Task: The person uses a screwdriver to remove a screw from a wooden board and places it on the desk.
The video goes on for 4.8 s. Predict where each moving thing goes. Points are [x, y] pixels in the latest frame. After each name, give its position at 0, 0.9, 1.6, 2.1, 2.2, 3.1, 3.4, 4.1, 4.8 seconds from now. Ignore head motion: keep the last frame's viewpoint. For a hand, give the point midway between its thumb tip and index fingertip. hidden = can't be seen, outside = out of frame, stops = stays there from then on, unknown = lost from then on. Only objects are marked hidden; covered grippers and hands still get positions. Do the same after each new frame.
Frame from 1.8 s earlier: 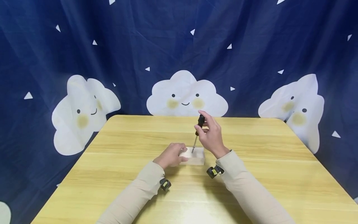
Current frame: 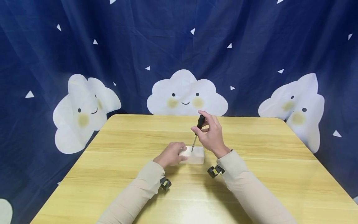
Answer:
black-handled screwdriver: [198, 130] [202, 128] [215, 127] [215, 130] [216, 130] [216, 132] [217, 135] [216, 144] [214, 149]
left hand: [186, 155] [186, 155] [195, 146] [195, 149] [194, 149] [189, 142] [181, 144] [172, 153] [170, 161]
right hand: [196, 119] [204, 116] [217, 119] [218, 121] [218, 122] [219, 124] [221, 130] [217, 145] [212, 159]

